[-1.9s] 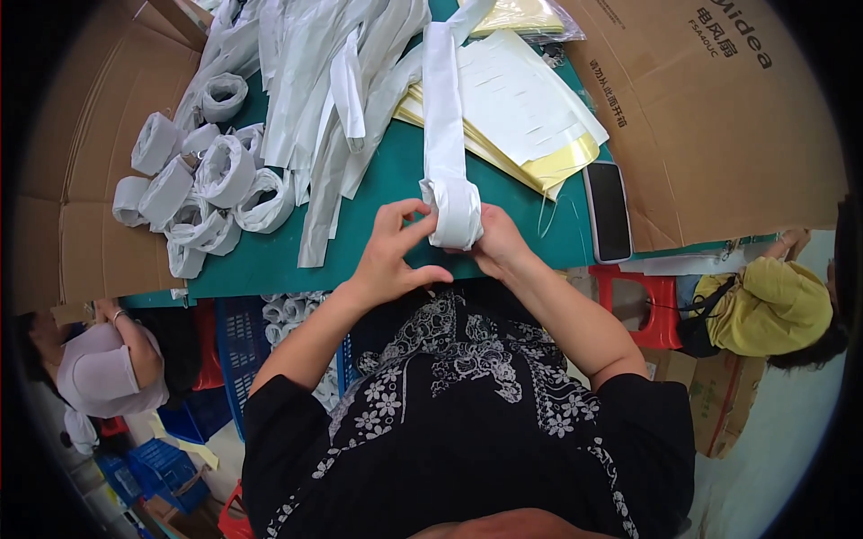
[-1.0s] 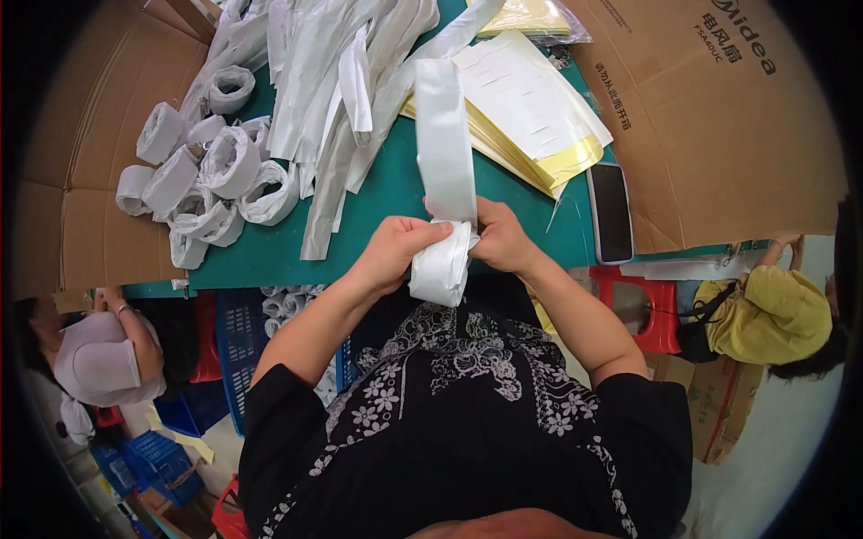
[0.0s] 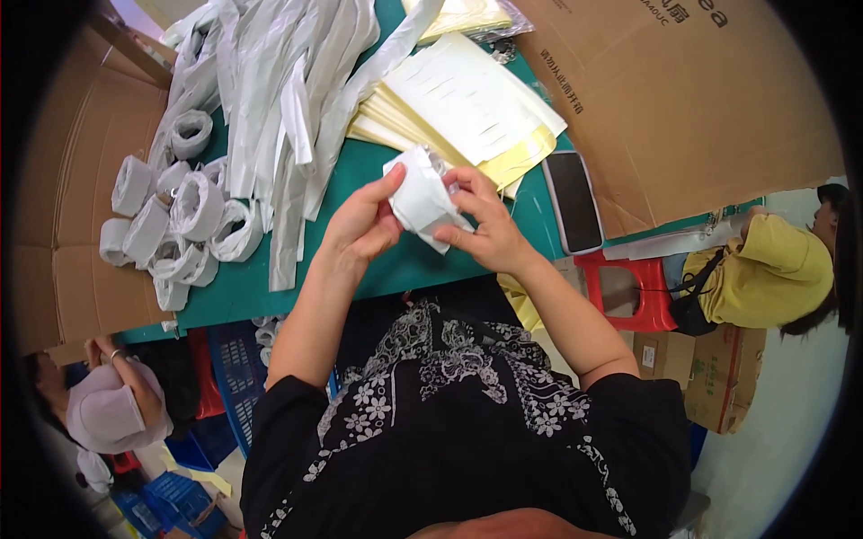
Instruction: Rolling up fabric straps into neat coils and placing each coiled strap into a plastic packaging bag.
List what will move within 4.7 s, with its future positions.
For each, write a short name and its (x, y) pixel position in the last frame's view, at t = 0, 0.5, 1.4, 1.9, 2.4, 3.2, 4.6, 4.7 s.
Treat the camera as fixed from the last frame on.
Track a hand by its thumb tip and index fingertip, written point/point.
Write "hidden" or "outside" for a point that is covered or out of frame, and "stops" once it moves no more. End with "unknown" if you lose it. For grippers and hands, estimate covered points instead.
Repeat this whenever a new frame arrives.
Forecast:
white wrapped fabric strap: (425, 198) (602, 130) (562, 112) (554, 110) (554, 89) (419, 172) (364, 197) (374, 190)
white adhesive paper strip: hidden hidden (517, 132) (509, 113) (295, 226) (415, 201) (398, 198) (399, 185)
left hand: (394, 163)/(420, 162) (497, 133)/(488, 132) (506, 143)/(498, 132) (504, 121)/(494, 121) (312, 168)/(326, 175) (424, 200)/(408, 223) (390, 258)/(386, 195) (388, 251)/(389, 198)
right hand: (438, 238)/(441, 204) (627, 163)/(616, 138) (569, 126)/(563, 113) (553, 119)/(544, 114) (546, 108)/(552, 93) (435, 195)/(433, 180) (402, 245)/(409, 192) (398, 242)/(411, 196)

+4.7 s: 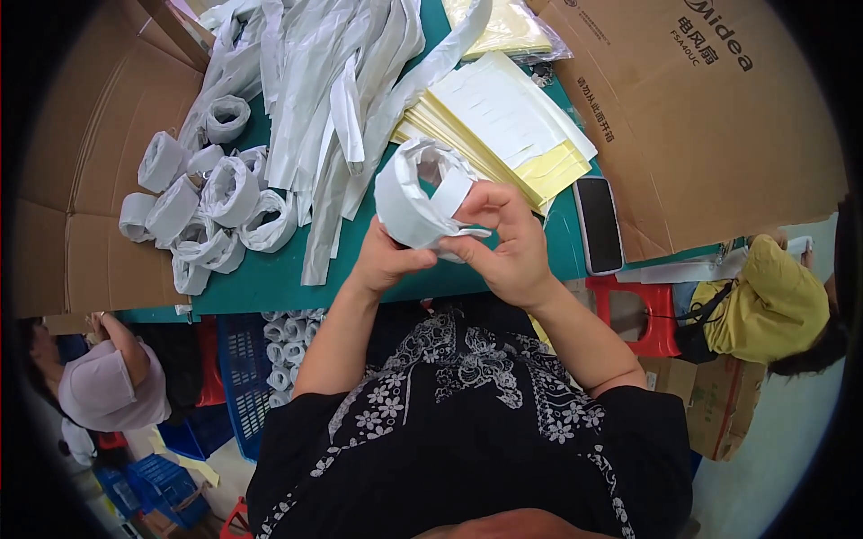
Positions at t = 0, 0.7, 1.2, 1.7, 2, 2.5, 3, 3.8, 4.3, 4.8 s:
white wrapped fabric strap: (426, 195) (453, 191) (460, 222) (462, 239) (458, 265) (457, 270) (454, 244) (339, 253) (233, 118) (257, 121)
white wrapped fabric strap: (425, 74) (425, 74) (425, 74) (425, 74) (425, 74) (425, 74) (425, 74) (425, 74) (425, 74) (411, 118)
white adhesive paper strip: (450, 193) (450, 209) (455, 223) (459, 229) (457, 257) (454, 266) (450, 238) hidden hidden hidden
left hand: (433, 255)/(436, 205) (452, 232)/(428, 216) (449, 229)/(454, 220) (452, 244)/(457, 235) (446, 269)/(453, 269) (438, 287)/(442, 283) (426, 268)/(437, 258) (357, 305)/(317, 209) (244, 124)/(242, 113) (408, 233)/(379, 198)
right hand: (447, 247)/(465, 205) (456, 249)/(462, 228) (466, 237)/(483, 221) (462, 230)/(447, 202) (465, 257)/(432, 216) (458, 260)/(426, 232) (462, 223)/(436, 211) (379, 254)/(342, 229) (418, 150)/(419, 158) (399, 138)/(402, 144)

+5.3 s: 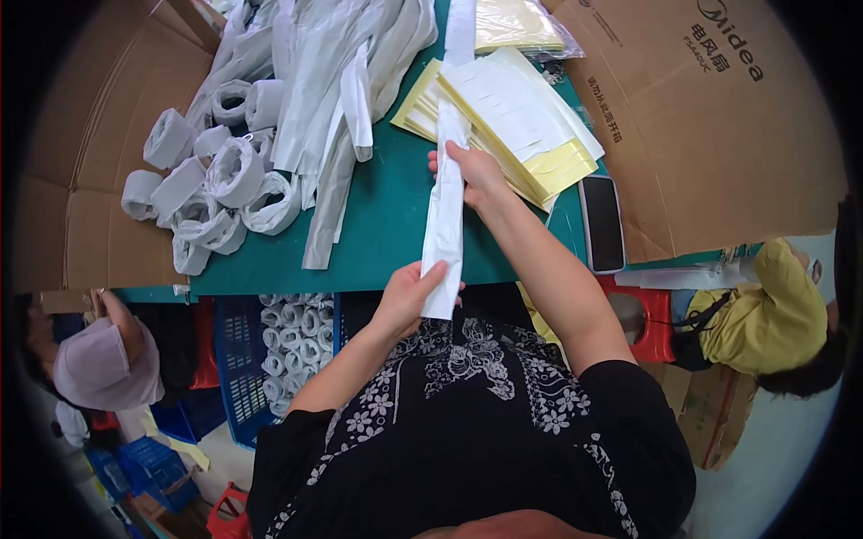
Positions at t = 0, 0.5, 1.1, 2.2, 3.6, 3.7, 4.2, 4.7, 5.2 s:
white wrapped fabric strap: (450, 155) (430, 159) (424, 162) (419, 164) (428, 186) (436, 183) (440, 210) (435, 213) (453, 237)
left hand: (445, 268)/(453, 272) (394, 300)/(389, 292) (412, 296)/(391, 274) (400, 302)/(400, 302) (419, 285)/(430, 268) (424, 268)/(425, 243) (439, 217)/(449, 222) (415, 186)/(436, 198) (435, 277)/(440, 265)
right hand: (448, 139)/(433, 150) (443, 126)/(428, 131) (438, 126)/(425, 133) (424, 166)/(429, 167) (428, 173)/(425, 169) (431, 171)/(425, 166) (447, 194)/(432, 189) (449, 224)/(450, 224) (452, 227)/(430, 231)

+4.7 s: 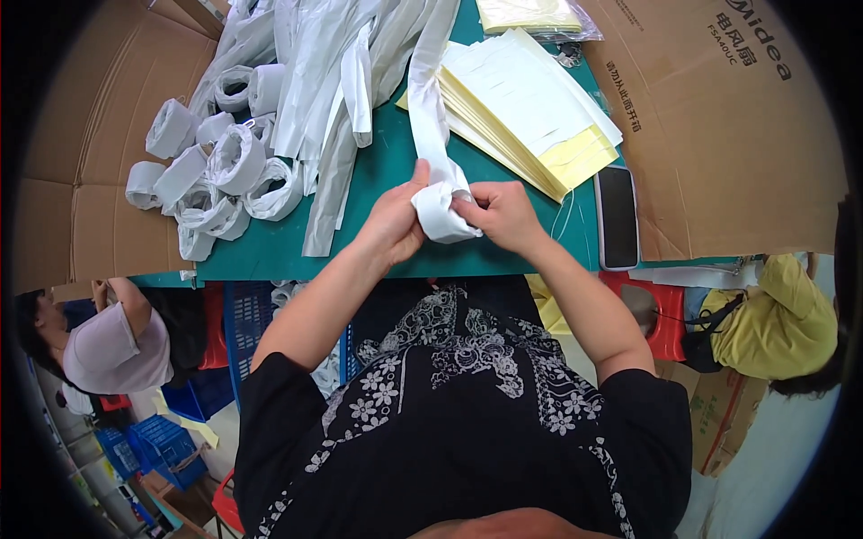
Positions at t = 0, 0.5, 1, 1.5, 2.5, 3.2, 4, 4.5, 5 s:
white wrapped fabric strap: (440, 199) (458, 227) (426, 204) (440, 204) (438, 213) (441, 192) (646, 116) (618, 119) (605, 117)
white adhesive paper strip: hidden hidden hidden hidden hidden hidden hidden (577, 141) (512, 91)
left hand: (422, 170)/(443, 182) (438, 265)/(444, 253) (421, 192)/(426, 207) (432, 253)/(435, 235) (433, 218)/(443, 229) (444, 190)/(445, 174) (565, 123)/(561, 120) (564, 145)/(558, 135) (503, 83)/(497, 83)
right hand: (456, 211)/(458, 210) (459, 214)/(436, 217) (433, 209)/(427, 187) (439, 189)/(423, 187) (438, 215)/(421, 183) (466, 179)/(465, 144) (667, 147)/(651, 122) (631, 139)/(620, 123) (609, 130)/(597, 123)

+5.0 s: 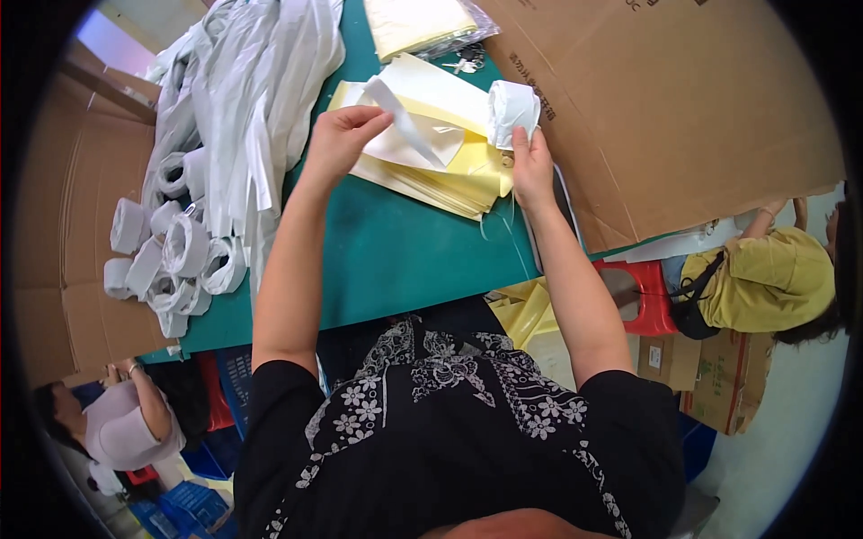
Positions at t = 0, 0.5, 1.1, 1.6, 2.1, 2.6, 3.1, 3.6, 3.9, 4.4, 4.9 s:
white wrapped fabric strap: (514, 115) (508, 114) (382, 203) (374, 189) (325, 218) (320, 229) (333, 228) (367, 278) (351, 269) (346, 265) (230, 232)
white adhesive paper strip: (402, 121) (299, 138) (370, 250) (323, 246) (331, 259) (313, 238) (329, 245) (365, 276) (345, 274) hidden hidden
left hand: (390, 118)/(388, 117) (271, 130)/(277, 117) (382, 248)/(378, 262) (346, 237)/(319, 235) (341, 284)/(339, 234) (329, 289)/(335, 230) (328, 268)/(322, 256) (358, 308)/(352, 288) (345, 305)/(338, 284) (323, 295)/(318, 291) (211, 232)/(203, 209)
right hand: (520, 127)/(508, 122) (507, 125)/(503, 129) (390, 247)/(398, 210) (360, 244)/(372, 225) (347, 279)/(333, 258) (334, 291)/(330, 259) (344, 266)/(342, 246) (363, 290)/(375, 277) (343, 270)/(361, 276) (333, 268)/(353, 275) (311, 262)/(303, 223)

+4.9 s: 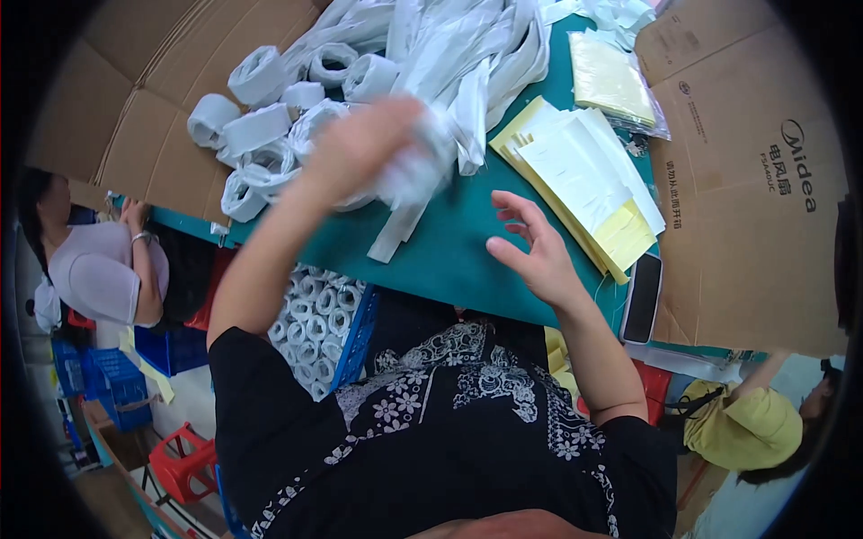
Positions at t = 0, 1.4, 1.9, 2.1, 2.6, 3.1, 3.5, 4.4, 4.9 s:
white wrapped fabric strap: (415, 159) (321, 79) stops
white wrapped fabric strap: hidden (520, 188) (512, 182) (509, 174) (509, 173) (506, 168) (507, 177) (518, 168) (480, 160)
left hand: (405, 146)/(422, 119) (482, 270)/(499, 256) (432, 343)/(434, 336) (437, 336)/(443, 324) (447, 325)/(447, 312) (451, 305)/(450, 287) (501, 221)/(496, 216) (500, 229)/(502, 238) (365, 347)/(368, 348)
right hand: (492, 238)/(494, 198) (520, 172)/(511, 179) (512, 170)/(509, 168) (509, 164)/(508, 160) (505, 164)/(505, 159) (506, 153)/(507, 148) (519, 139)/(509, 134) (533, 95)/(512, 100) (557, 34)/(545, 35)

